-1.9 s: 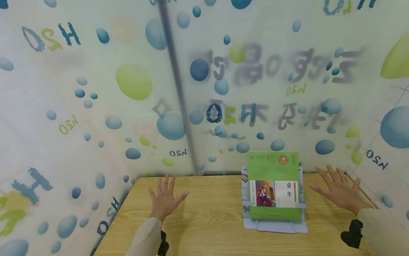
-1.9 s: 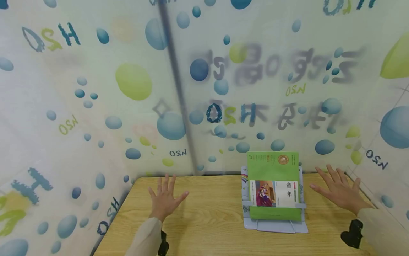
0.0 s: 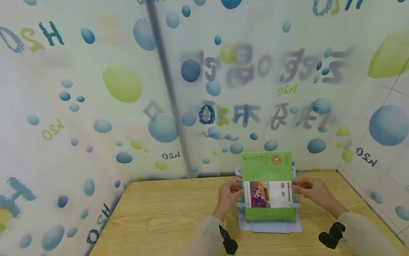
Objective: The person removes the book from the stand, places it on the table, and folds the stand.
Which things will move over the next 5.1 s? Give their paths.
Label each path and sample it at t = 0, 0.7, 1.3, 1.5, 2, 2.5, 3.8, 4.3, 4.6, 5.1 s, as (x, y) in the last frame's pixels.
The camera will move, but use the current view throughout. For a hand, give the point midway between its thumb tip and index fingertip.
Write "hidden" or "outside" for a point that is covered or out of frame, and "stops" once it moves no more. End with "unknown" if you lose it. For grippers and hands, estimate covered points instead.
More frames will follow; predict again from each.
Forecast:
green book: (268, 187) (268, 187) (268, 187) (268, 187) (268, 184) (268, 180) (269, 171) (269, 166) (270, 164) (274, 166)
left hand: (239, 188) (241, 189) (242, 189) (241, 189) (241, 185) (241, 181) (242, 173) (241, 169) stops
right hand: (289, 186) (287, 187) (288, 187) (288, 187) (288, 182) (287, 178) (289, 170) (290, 165) (292, 164) (296, 166)

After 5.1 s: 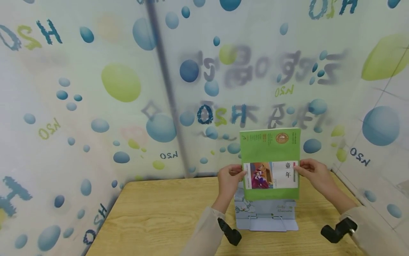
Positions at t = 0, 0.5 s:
green book: (271, 165) (279, 171)
left hand: (241, 169) (247, 176)
right hand: (293, 165) (303, 171)

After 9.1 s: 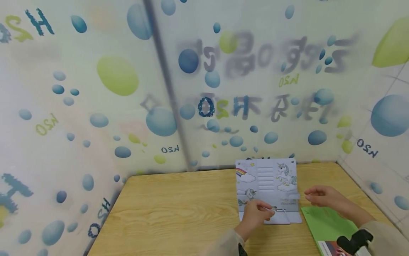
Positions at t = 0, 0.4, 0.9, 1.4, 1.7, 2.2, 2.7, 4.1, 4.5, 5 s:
pale blue unicorn book stand: (268, 191) (268, 191) (268, 191) (268, 191) (268, 191) (268, 191) (268, 190) (259, 196) (257, 197) (254, 198)
left hand: (270, 211) (259, 203) (243, 191) (232, 186) (235, 186) (236, 185) (236, 185) (227, 192) (226, 196) (224, 199)
right hand: (304, 196) (298, 191) (298, 186) (297, 184) (294, 185) (293, 185) (293, 185) (283, 188) (281, 187) (277, 186)

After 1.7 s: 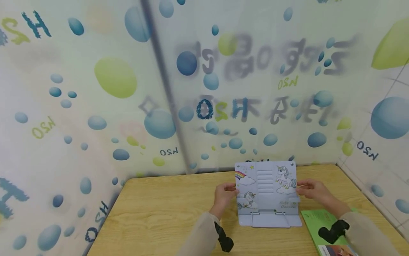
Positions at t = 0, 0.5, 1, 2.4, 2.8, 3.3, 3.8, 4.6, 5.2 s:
pale blue unicorn book stand: (267, 193) (267, 194) (267, 193) (259, 199) (256, 200) (253, 201) (252, 202) stops
left hand: (234, 188) (236, 188) (236, 188) (226, 195) (225, 199) (223, 203) (222, 205) (223, 211) (223, 215)
right hand: (294, 188) (292, 188) (293, 188) (283, 191) (281, 190) (277, 188) (274, 187) (270, 185) (268, 184)

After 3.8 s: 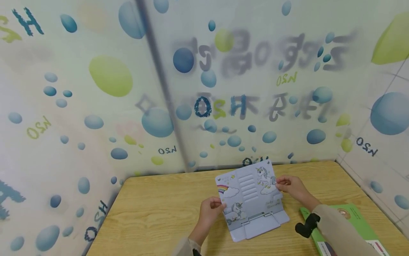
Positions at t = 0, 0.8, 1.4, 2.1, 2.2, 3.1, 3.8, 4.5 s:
left hand: (221, 204) (222, 210) (222, 213) (222, 213) (222, 213) (222, 213) (222, 213) (221, 217)
right hand: (273, 184) (269, 182) (267, 181) (277, 191) (278, 194) (276, 218) (274, 219) (272, 216)

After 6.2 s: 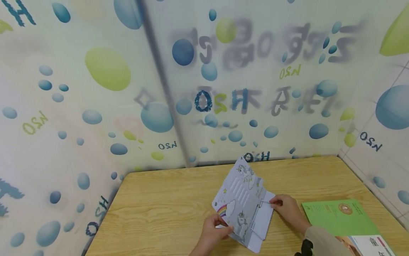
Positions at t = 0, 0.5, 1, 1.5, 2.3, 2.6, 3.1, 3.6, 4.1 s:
left hand: (227, 228) (232, 229) (235, 232) (239, 234) (245, 236) stops
right hand: (268, 205) (266, 202) (264, 201) (262, 199) stops

